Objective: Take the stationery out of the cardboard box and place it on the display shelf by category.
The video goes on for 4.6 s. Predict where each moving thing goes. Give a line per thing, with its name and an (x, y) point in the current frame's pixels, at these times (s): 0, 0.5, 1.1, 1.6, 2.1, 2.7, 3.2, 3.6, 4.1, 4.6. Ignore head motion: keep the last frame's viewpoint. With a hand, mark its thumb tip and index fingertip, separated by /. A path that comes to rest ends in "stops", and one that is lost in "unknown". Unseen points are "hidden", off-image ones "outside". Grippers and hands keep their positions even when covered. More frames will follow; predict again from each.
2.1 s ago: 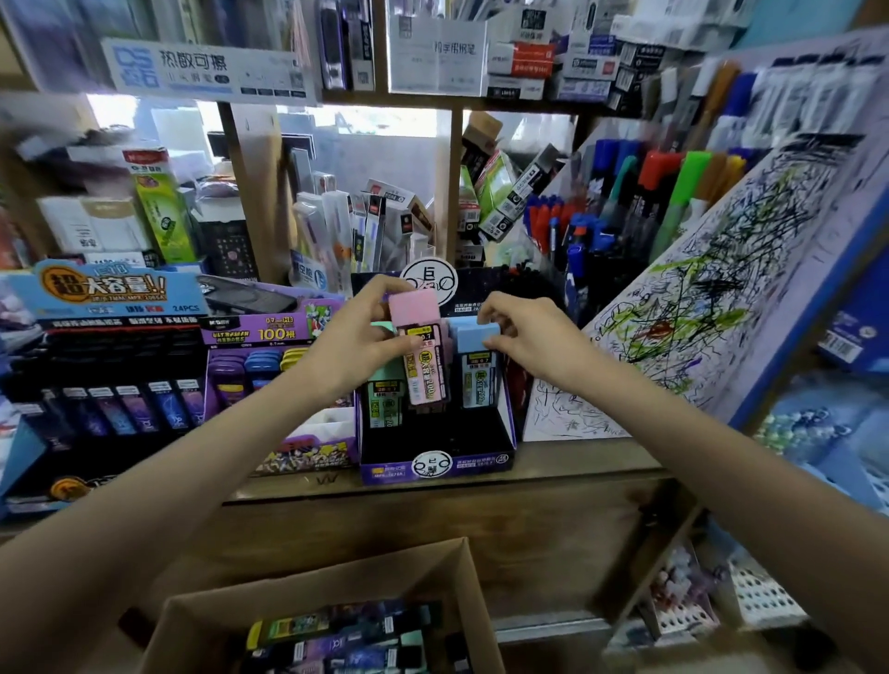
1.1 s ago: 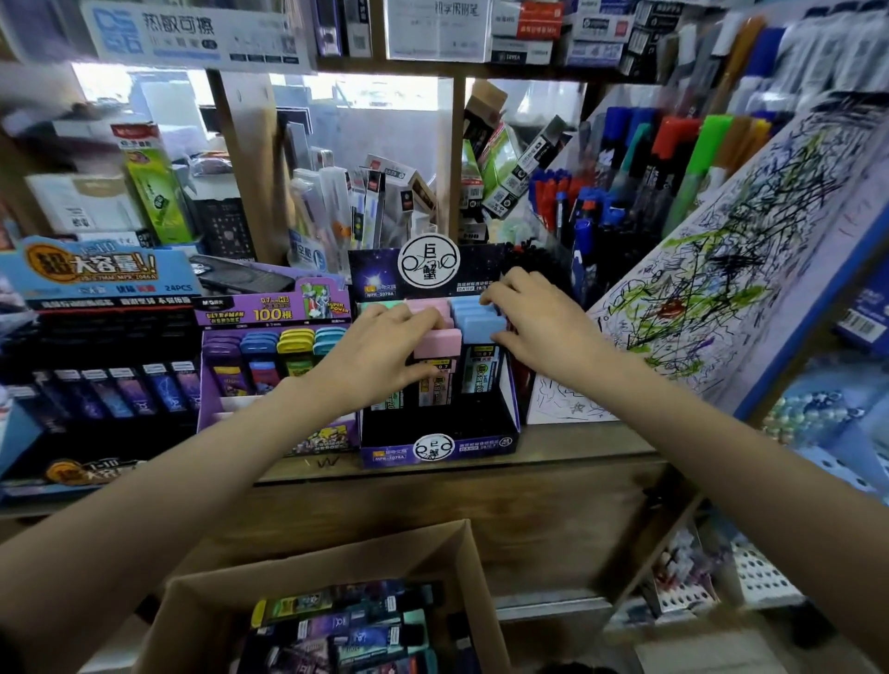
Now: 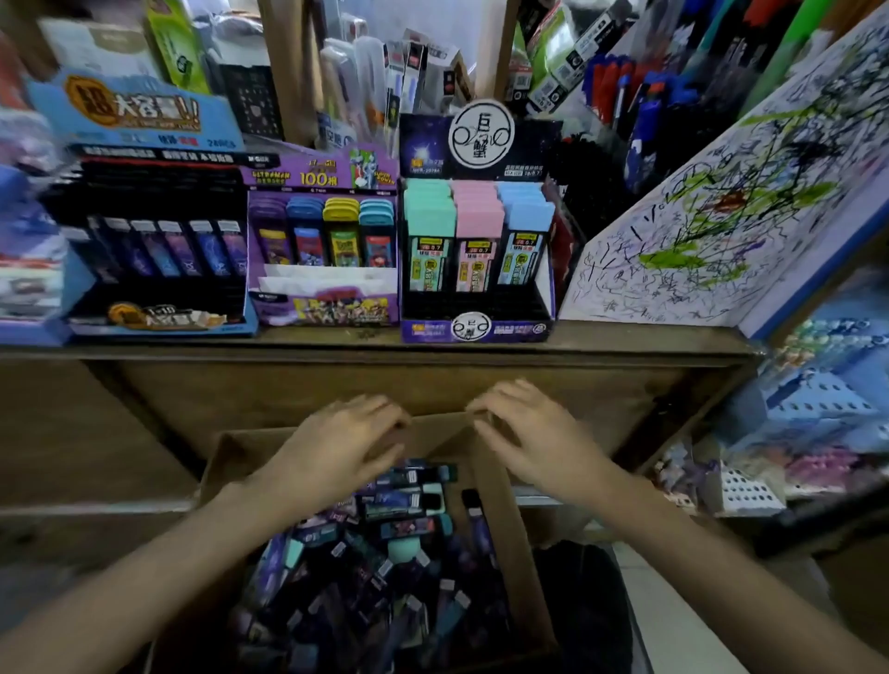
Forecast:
pink-and-blue slim lead tube: hidden hidden hidden hidden (432, 568) (405, 540) (329, 442) (160, 264) (103, 231) (106, 250)
light blue slim lead tube: hidden hidden hidden hidden (374, 518) (381, 534) (270, 425) (85, 365) outside outside
dark red slim lead tube: hidden hidden hidden hidden hidden hidden (259, 491) (92, 428) outside outside
dark teal slim lead tube: hidden hidden hidden hidden hidden (360, 524) (249, 432) (63, 375) outside outside
left hand: (404, 444)/(412, 421) (333, 602)/(334, 548) (374, 588)/(393, 538) (391, 550)/(377, 518) (370, 509)/(359, 507) (394, 519)/(389, 512) (280, 428)/(293, 428) (108, 366)/(120, 371) outside/(16, 393) outside/(14, 381)
right hand: (475, 420)/(466, 409) (437, 586)/(453, 552) (440, 591)/(448, 594) (419, 591)/(423, 581) (411, 582)/(414, 572) (398, 493)/(400, 482) (327, 408)/(328, 393) (186, 222)/(193, 216) (101, 196)/(106, 185) (104, 222)/(148, 242)

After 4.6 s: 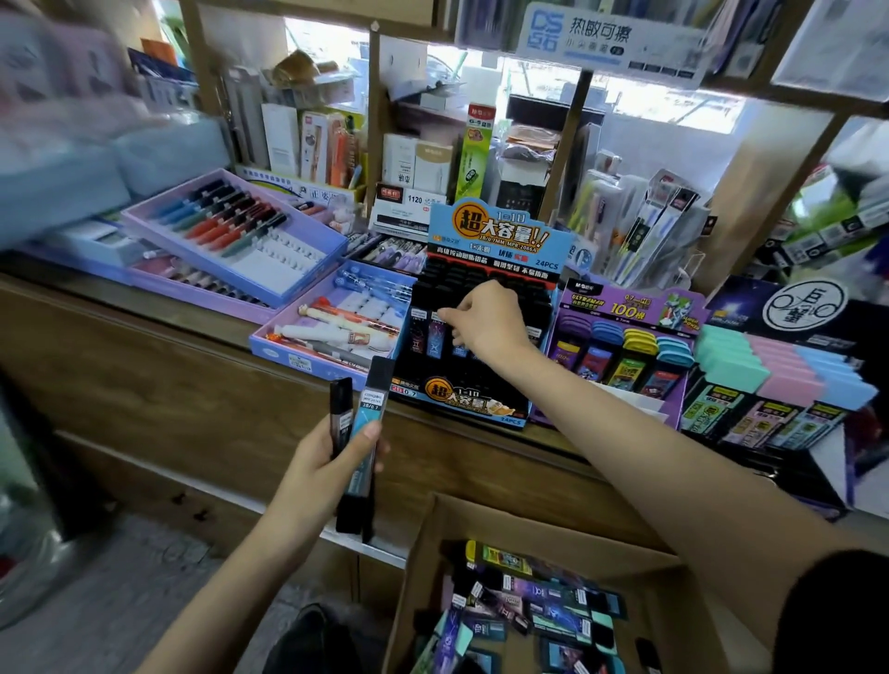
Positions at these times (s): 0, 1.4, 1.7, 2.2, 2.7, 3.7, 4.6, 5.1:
light blue slim lead tube: (367, 425) (463, 331) stops
dark red slim lead tube: (354, 486) (375, 445) (384, 441) (458, 459) (514, 434) (509, 392) (480, 338) (481, 339)
dark teal slim lead tube: (340, 428) (356, 409) (362, 406) (437, 448) (464, 463) (438, 388) (427, 416) (479, 376)
left hand: (375, 426)/(383, 434) (383, 404)/(397, 421) (389, 401)/(405, 413) (467, 402)/(489, 422) (499, 424)/(519, 434) (476, 357)/(470, 371) (448, 384)/(457, 394) (503, 365)/(488, 351)
right hand: (442, 309)/(461, 329) (465, 310)/(469, 302) (460, 317)/(489, 346) (466, 387)/(459, 394) (548, 368)/(550, 384) (507, 350)/(511, 342) (490, 319)/(492, 322) (503, 345)/(503, 343)

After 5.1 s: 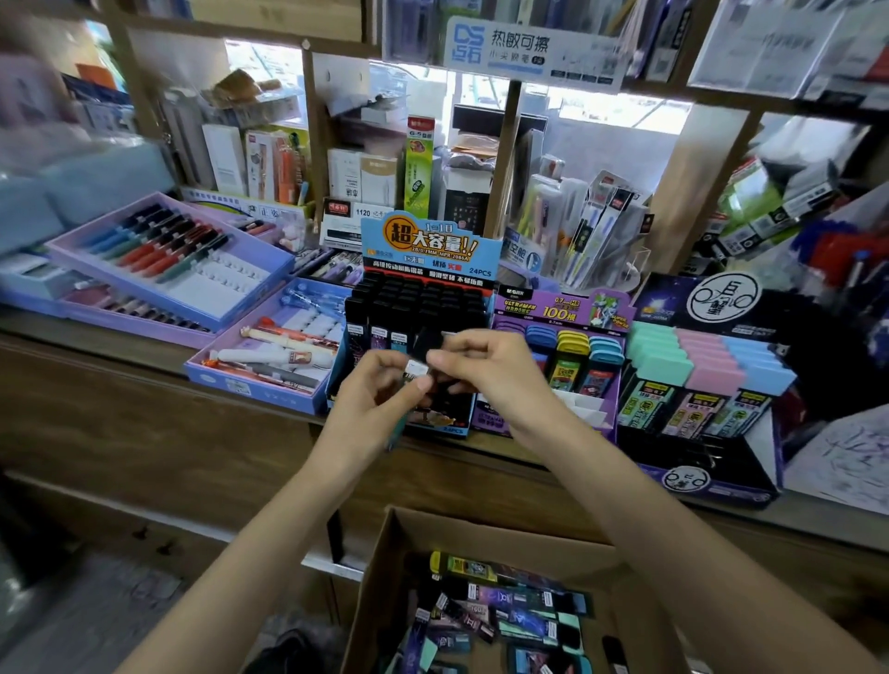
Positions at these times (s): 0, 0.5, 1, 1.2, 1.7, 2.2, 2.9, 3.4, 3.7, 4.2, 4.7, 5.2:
dark teal slim lead tube: (410, 389) (450, 348) (442, 356) stops
yellow cartoon lead case: (464, 567) (464, 567) (464, 567) (464, 567) (464, 567) hidden hidden (522, 670) (529, 663) (564, 650) (564, 666) (534, 658)
purple cartoon lead case: hidden hidden hidden hidden hidden hidden hidden hidden hidden (546, 632) (547, 630) (542, 659)
pink-purple slim lead tube: hidden hidden hidden hidden hidden hidden hidden hidden hidden (503, 647) (519, 671) (489, 593)
violet slim lead tube: hidden hidden hidden hidden hidden hidden hidden (425, 660) (426, 657) (493, 657) (503, 653) (478, 592)
left hand: (427, 377)/(415, 364) (392, 417)/(386, 383) (392, 414)/(385, 377) (390, 468)/(391, 434) (368, 628)/(368, 569) (365, 628)/(370, 568) (414, 648)/(425, 614) outside/(425, 646) (433, 670)/(426, 652) (524, 667)/(518, 645) (522, 669)/(526, 650) (514, 587)/(503, 586)
right hand: (429, 357)/(429, 355) (459, 322)/(462, 305) (451, 334)/(455, 336) (471, 364)/(470, 351) (510, 630)/(505, 601) (443, 609)/(461, 565) (489, 673)/(505, 629) outside/(522, 644) outside/(524, 662) (534, 645)/(537, 632) (540, 639)/(537, 614) (508, 672)/(519, 629)

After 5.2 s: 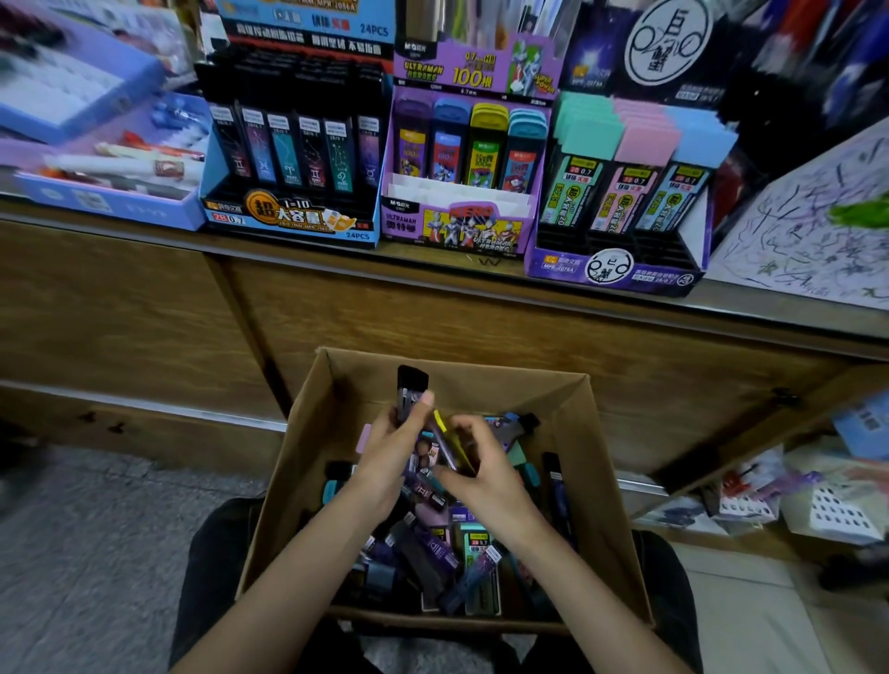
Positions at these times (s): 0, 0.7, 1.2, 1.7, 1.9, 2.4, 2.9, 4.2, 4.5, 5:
yellow cartoon lead case: (449, 445) (558, 357) (519, 274) (520, 90) (493, 121) (482, 158) (483, 146) stops
purple cartoon lead case: (460, 449) (467, 367) (440, 303) (391, 223) (389, 218) (384, 209) (386, 196) (408, 150) stops
pink-purple slim lead tube: (414, 406) (436, 357) (425, 275) (368, 198) (360, 191) (354, 184) (339, 194) (308, 210) (309, 206) (364, 119)
violet slim lead tube: (403, 406) (419, 350) (414, 272) hidden hidden hidden hidden (287, 197) (286, 194) (230, 223)
left hand: (436, 395)/(431, 402) (451, 374)/(441, 368) (444, 290)/(448, 282) (391, 188)/(401, 195) (387, 185)/(396, 182) (377, 172)/(391, 181) (355, 164)/(370, 185) (293, 170)/(321, 209) (289, 161)/(326, 195) (221, 174)/(263, 214)
right hand: (428, 464)/(436, 425) (518, 342)/(523, 341) (532, 213)/(480, 237) (542, 68)/(559, 52) (509, 106)/(515, 89) (494, 139)/(505, 180) (407, 136)/(408, 143) (382, 108)/(408, 155) (316, 150)/(326, 147) (363, 71)/(372, 56)

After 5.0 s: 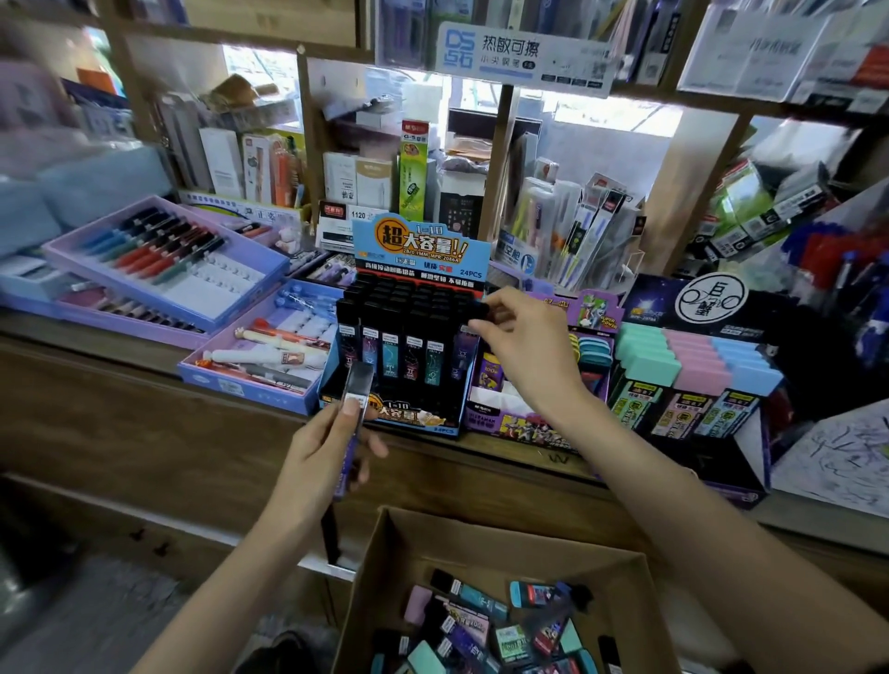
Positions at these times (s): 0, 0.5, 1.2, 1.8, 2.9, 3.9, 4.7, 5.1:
violet slim lead tube: (350, 429) (354, 430) (364, 415) (361, 334) (343, 347) stops
bunch of blue and dark lead tubes: hidden hidden hidden hidden hidden hidden (462, 628) (480, 627)
left hand: (357, 402)/(376, 421) (360, 406)/(380, 423) (367, 385)/(397, 400) (330, 392)/(314, 372) (387, 509)/(386, 486) outside/(450, 646) (487, 629)/(438, 612) (504, 631)/(485, 615)
right hand: (469, 320)/(475, 306) (460, 336)/(468, 329) (383, 358)/(382, 347) (360, 297)/(361, 293) (449, 482)/(446, 460) outside outside outside

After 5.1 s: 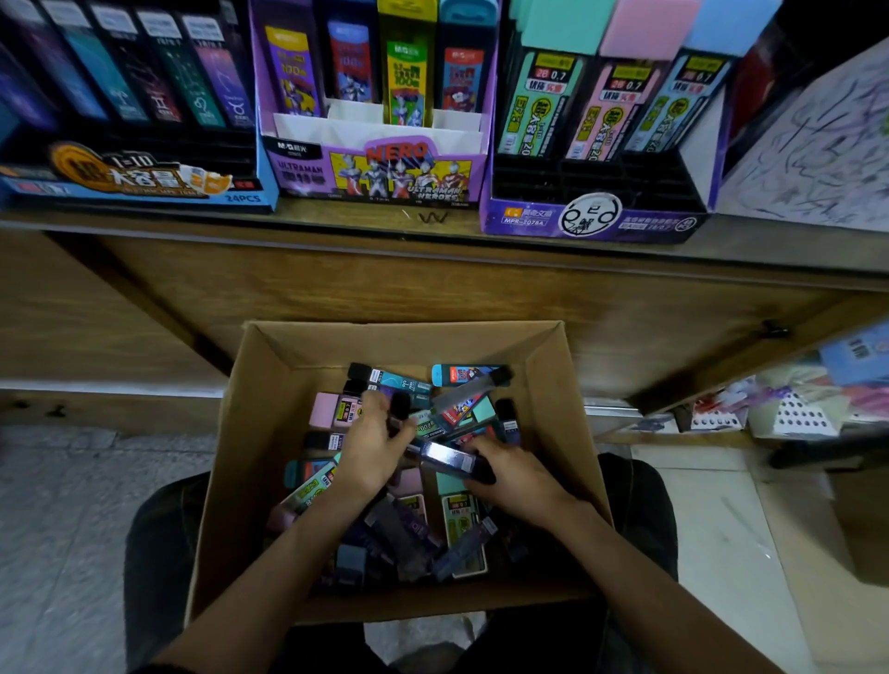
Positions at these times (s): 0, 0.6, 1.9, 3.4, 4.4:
deep blue slim lead tube: hidden hidden (409, 486) (3, 49) outside
gray translucent slim lead tube: (451, 459) (446, 475) (295, 425) outside (91, 65)
bunch of blue and dark lead tubes: (389, 420) (410, 446) (274, 463) outside (23, 291)
left hand: (414, 418)/(392, 408) (439, 452)/(444, 423) (295, 432)/(305, 416) outside (49, 253)/(54, 210)
right hand: (462, 479)/(458, 447) (454, 481)/(442, 457) (394, 484)/(389, 474) (18, 22)/(55, 21) outside

